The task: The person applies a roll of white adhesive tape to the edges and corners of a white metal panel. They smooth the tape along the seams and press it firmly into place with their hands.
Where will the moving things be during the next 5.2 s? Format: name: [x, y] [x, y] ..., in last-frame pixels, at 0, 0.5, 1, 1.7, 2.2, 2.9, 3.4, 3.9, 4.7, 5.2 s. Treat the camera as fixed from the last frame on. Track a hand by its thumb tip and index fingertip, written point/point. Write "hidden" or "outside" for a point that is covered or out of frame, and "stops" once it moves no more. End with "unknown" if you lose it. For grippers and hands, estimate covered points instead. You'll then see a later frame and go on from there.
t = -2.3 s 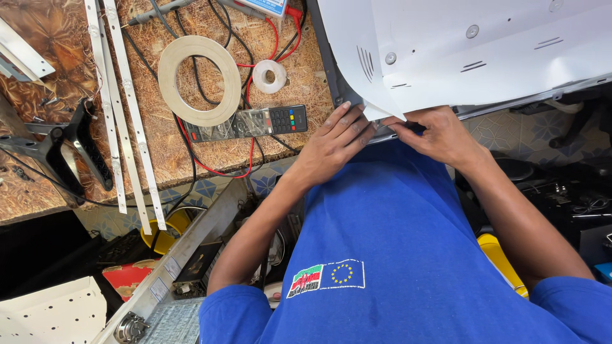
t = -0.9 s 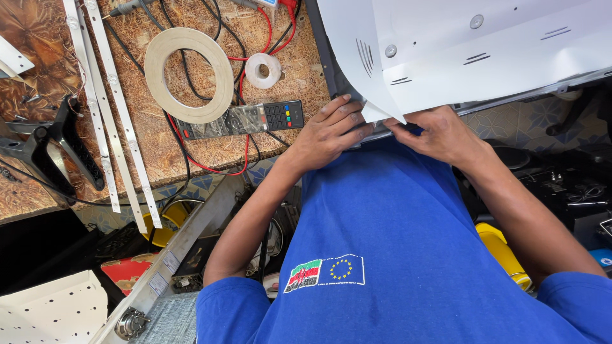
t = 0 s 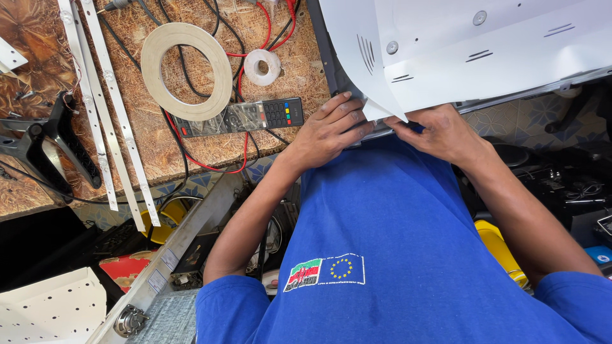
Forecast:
white reflector sheet: [461, 46] [460, 46] [461, 47] [460, 47] [461, 47] [460, 48] [460, 49] [459, 48] [481, 16] outside
left hand: [367, 129]/[373, 126] [367, 128]/[374, 126] [366, 128]/[374, 125] [367, 129]/[375, 126] [368, 128]/[375, 126] [368, 128]/[373, 125] [361, 131]/[370, 124] [364, 122]/[363, 114] [301, 31]/[300, 27] unknown
right hand: [390, 116]/[391, 120] [389, 116]/[396, 123] [390, 116]/[397, 124] [388, 116]/[398, 124] [388, 115]/[399, 125] [390, 117]/[396, 120] [386, 115]/[396, 120] [382, 111]/[396, 119] [392, 117]/[388, 111] [396, 109]/[394, 107]

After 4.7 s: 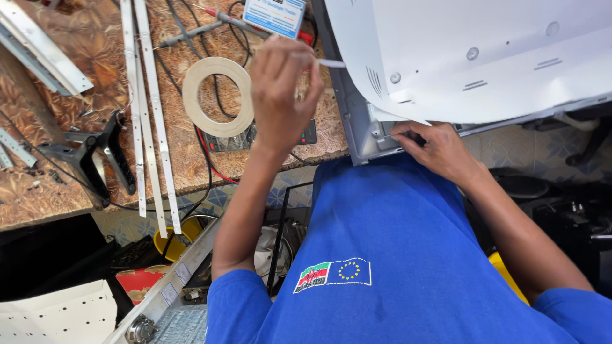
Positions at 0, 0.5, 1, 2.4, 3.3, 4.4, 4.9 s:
white reflector sheet: [473, 53] [490, 2] outside [499, 5] outside outside outside
thin white tape backing strip: [327, 63] hidden hidden [147, 23] stops
right hand: [397, 139]/[394, 133] [400, 131]/[398, 129] [396, 143]/[393, 137] [370, 110]/[360, 78] [387, 158]/[368, 142] [393, 152]/[371, 135] [397, 150]/[375, 137]

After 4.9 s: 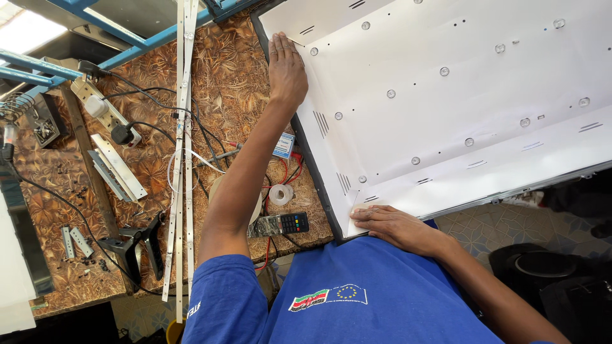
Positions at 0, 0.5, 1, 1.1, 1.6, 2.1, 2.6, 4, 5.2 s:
left hand: [299, 66]/[291, 39] [303, 90]/[300, 65] [320, 140]/[316, 115] [321, 145]/[318, 120] [344, 192]/[338, 169] [343, 235]/[350, 219] [326, 134]/[334, 121] [382, 95]/[387, 86] [352, 94]/[355, 90]

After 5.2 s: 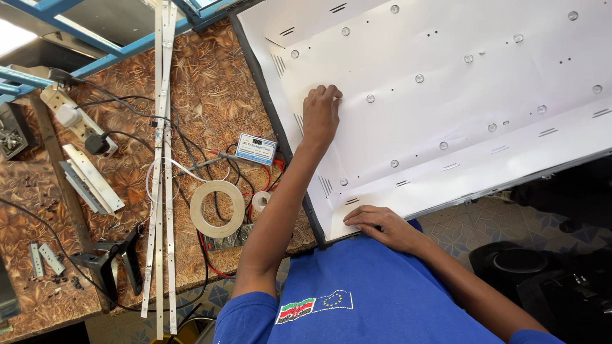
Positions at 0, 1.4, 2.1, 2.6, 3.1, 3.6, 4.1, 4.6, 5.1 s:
left hand: [336, 102]/[338, 98] [321, 75]/[315, 48] [312, 87]/[304, 69] [311, 67]/[301, 42] [302, 70]/[306, 41] [328, 64]/[333, 32] [353, 51]/[356, 26] [378, 37]/[389, 19] [388, 14]/[392, 10]
right hand: [357, 225]/[343, 225] [362, 225]/[349, 225] [360, 227]/[346, 228] [359, 228]/[345, 230] [360, 229]/[346, 231] [361, 229]/[348, 231] [362, 229]/[350, 232] [399, 168]/[391, 165] [399, 11]/[397, 9]

